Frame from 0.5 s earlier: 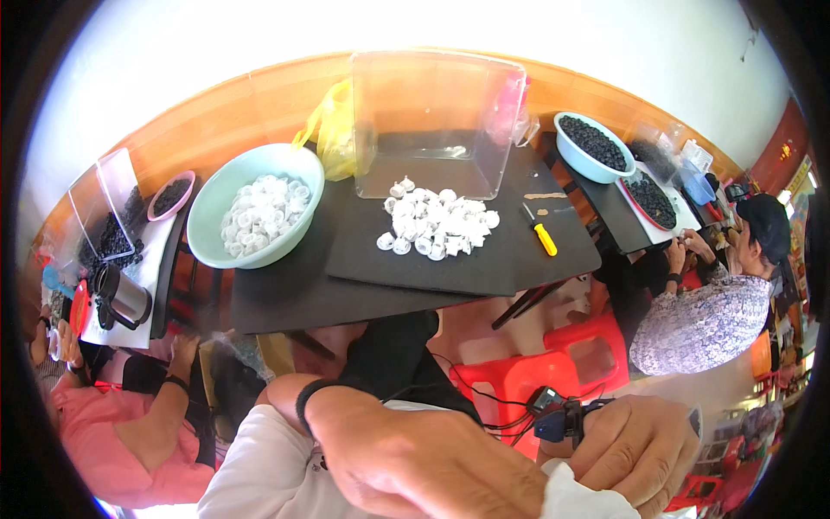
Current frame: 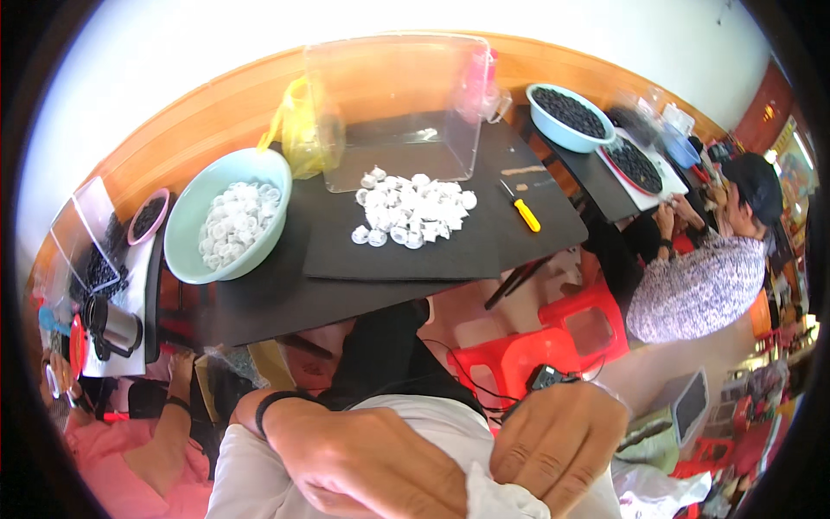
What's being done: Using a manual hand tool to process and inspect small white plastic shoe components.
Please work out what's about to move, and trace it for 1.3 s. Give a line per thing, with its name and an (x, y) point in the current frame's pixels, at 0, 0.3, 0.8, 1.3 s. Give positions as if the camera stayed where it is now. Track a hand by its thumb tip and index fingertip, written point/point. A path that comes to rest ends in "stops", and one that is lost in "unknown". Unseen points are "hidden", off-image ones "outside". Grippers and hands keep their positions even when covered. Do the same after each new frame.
white tissue: (503, 498) (359, 498) (429, 383) (469, 302)
left hand: outside (277, 496)/(288, 509) (315, 353)/(320, 348) (294, 313)/(301, 276)
right hand: (550, 511)/outside (455, 516)/(432, 509) outside (510, 336)/(504, 324)

